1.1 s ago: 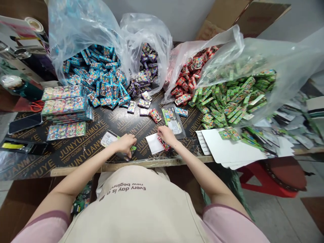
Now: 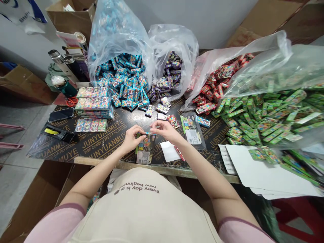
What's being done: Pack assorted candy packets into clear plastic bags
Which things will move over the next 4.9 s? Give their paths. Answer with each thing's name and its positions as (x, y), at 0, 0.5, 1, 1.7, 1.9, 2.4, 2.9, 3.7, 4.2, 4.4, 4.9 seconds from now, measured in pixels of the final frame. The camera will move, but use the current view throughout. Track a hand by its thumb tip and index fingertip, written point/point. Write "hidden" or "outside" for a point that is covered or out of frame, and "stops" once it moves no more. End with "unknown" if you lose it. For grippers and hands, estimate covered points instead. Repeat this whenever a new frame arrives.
clear printed candy bag: (145, 148) (143, 148) (130, 134) (90, 124) stops
clear printed candy bag: (191, 130) (191, 130) (191, 130) (191, 128) (204, 125) (147, 136) (151, 136) (145, 144) (144, 138) (145, 133) (152, 144)
left hand: (146, 135)/(145, 136) (147, 135)/(143, 134) (127, 137)/(128, 132) (104, 129)/(103, 122) (122, 127)/(121, 120) (148, 132)/(157, 133) (150, 147)/(155, 136) (148, 137)/(150, 135) (145, 132)/(143, 133) (142, 132)/(140, 132) (150, 140)/(150, 135)
right hand: (149, 129)/(154, 130) (143, 133)/(148, 133) (156, 123)/(158, 120) (190, 134)/(202, 128) (210, 125)/(211, 127) (152, 134)/(158, 136) (150, 141)/(154, 137) (149, 133)/(151, 133) (149, 134)/(150, 128) (147, 142)/(146, 136) (163, 126)/(154, 128)

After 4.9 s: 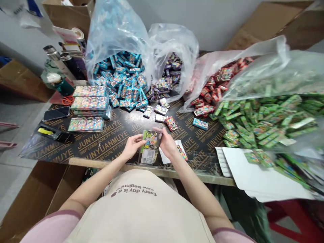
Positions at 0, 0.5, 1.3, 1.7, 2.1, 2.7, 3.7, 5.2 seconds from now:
clear printed candy bag: (86, 124) (86, 124) (86, 124) (86, 125) (87, 123) (92, 143) (97, 124) (92, 123)
clear printed candy bag: (150, 146) (149, 150) (147, 150) (147, 142) (146, 135) (146, 135) (146, 135) (132, 143)
left hand: (149, 142)/(148, 137) (147, 134)/(148, 131) (148, 139)/(149, 140) (98, 135)/(99, 125) (86, 132)/(84, 117) (91, 134)/(89, 119) (76, 128)/(85, 125) (134, 155)/(134, 135)
right hand: (161, 128)/(153, 130) (156, 138)/(152, 135) (158, 143)/(156, 141) (155, 123)/(155, 122) (114, 135)/(111, 128) (105, 147)/(96, 134) (111, 132)/(108, 120) (143, 132)/(145, 123)

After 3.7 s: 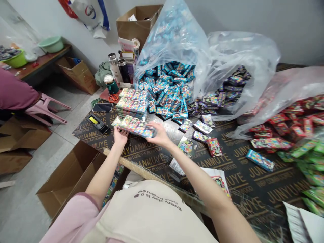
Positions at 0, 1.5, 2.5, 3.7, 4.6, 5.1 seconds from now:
clear printed candy bag: (182, 154) (164, 156) (151, 150) (165, 150) (160, 151) (164, 153)
blue candy packet: hidden (178, 141) (184, 151) (187, 157) hidden hidden
purple candy packet: (185, 126) (185, 126) (185, 126) (185, 126) (184, 130) (181, 156)
left hand: (116, 125)/(122, 124) (162, 168)/(166, 147) (166, 156)/(167, 136) (172, 162)/(178, 144) (169, 160)/(172, 138) (172, 161)/(178, 139)
right hand: (147, 138)/(146, 126) (177, 147)/(181, 137) (180, 157)/(183, 139) (188, 166)/(185, 147) (185, 137)/(188, 122) (183, 164)/(179, 145)

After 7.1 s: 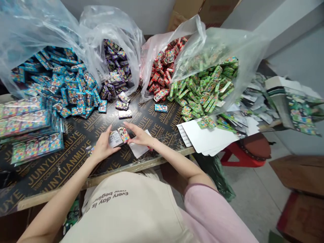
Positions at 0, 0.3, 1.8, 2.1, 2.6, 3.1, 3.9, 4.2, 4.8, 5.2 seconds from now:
clear printed candy bag: (106, 143) (109, 144) (103, 149) (103, 150) (102, 150) (95, 147) (99, 147) (100, 147) (108, 146) (111, 152)
green candy packet: hidden hidden (149, 117) (147, 117) (140, 118) (133, 120) (118, 139) (117, 140) hidden hidden
left hand: (119, 147)/(112, 125) (122, 146)/(118, 127) (116, 152)/(117, 136) (115, 152)/(115, 136) (113, 153)/(111, 135) (110, 149)/(98, 128) (113, 152)/(102, 127) (113, 153)/(103, 127) (99, 134)/(98, 129) (101, 135)/(103, 133)
right hand: (126, 146)/(121, 125) (139, 130)/(138, 115) (146, 119)/(155, 110) (145, 120)/(150, 113) (142, 124)/(136, 112) (130, 128)/(129, 113) (119, 149)/(111, 132) (118, 151)/(109, 130) (112, 125)/(110, 122) (116, 128)/(116, 125)

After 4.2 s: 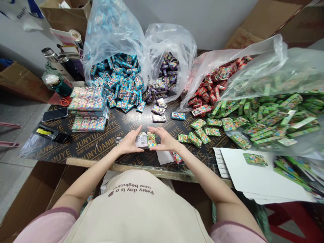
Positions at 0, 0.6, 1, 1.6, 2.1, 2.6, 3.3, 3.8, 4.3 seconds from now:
clear printed candy bag: (134, 140) (143, 142) (144, 148) (144, 149) (146, 151) (146, 151) (144, 151) (145, 151) (137, 145)
left hand: (142, 150)/(142, 124) (139, 129)/(137, 125) (140, 130)/(140, 129) (145, 131)/(143, 127) (147, 137)/(146, 138) (146, 136)/(151, 135) (147, 139)/(147, 137) (148, 137)/(150, 135) (139, 161)/(148, 155)
right hand: (150, 150)/(147, 128) (152, 124)/(149, 121) (155, 128)/(153, 126) (151, 131)/(151, 130) (160, 135)/(155, 132) (175, 141)/(174, 143) (144, 133)/(149, 135) (148, 131)/(150, 126) (172, 142)/(172, 144)

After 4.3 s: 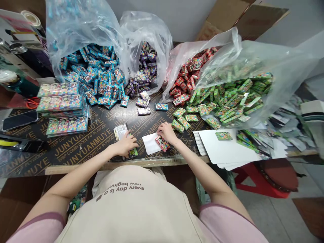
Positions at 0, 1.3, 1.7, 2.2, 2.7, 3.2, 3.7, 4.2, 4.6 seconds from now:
clear printed candy bag: (126, 140) (128, 145) (127, 146) (126, 147) (95, 125) (66, 124) stops
white sticker sheet: (152, 143) (152, 143) (152, 143) (152, 143) (152, 143) (152, 143) (153, 137) (151, 129) (148, 126)
red candy packet: (162, 142) (162, 142) (162, 142) (162, 142) (162, 142) (162, 142) (167, 139) (171, 142) (174, 145)
left hand: (128, 156)/(137, 148) (128, 130)/(127, 128) (128, 132)/(128, 131) (130, 131)/(127, 129) (92, 131)/(95, 124) (94, 128)/(93, 120) (145, 134)/(144, 134) (144, 145)/(140, 123) (138, 132)/(137, 124)
right hand: (158, 132)/(158, 133) (137, 128)/(140, 124) (130, 127)/(134, 126) (126, 130)/(131, 128) (148, 116)/(148, 114) (156, 137)/(157, 130) (164, 138)/(166, 131) (159, 128)/(162, 119) (158, 126)/(157, 127)

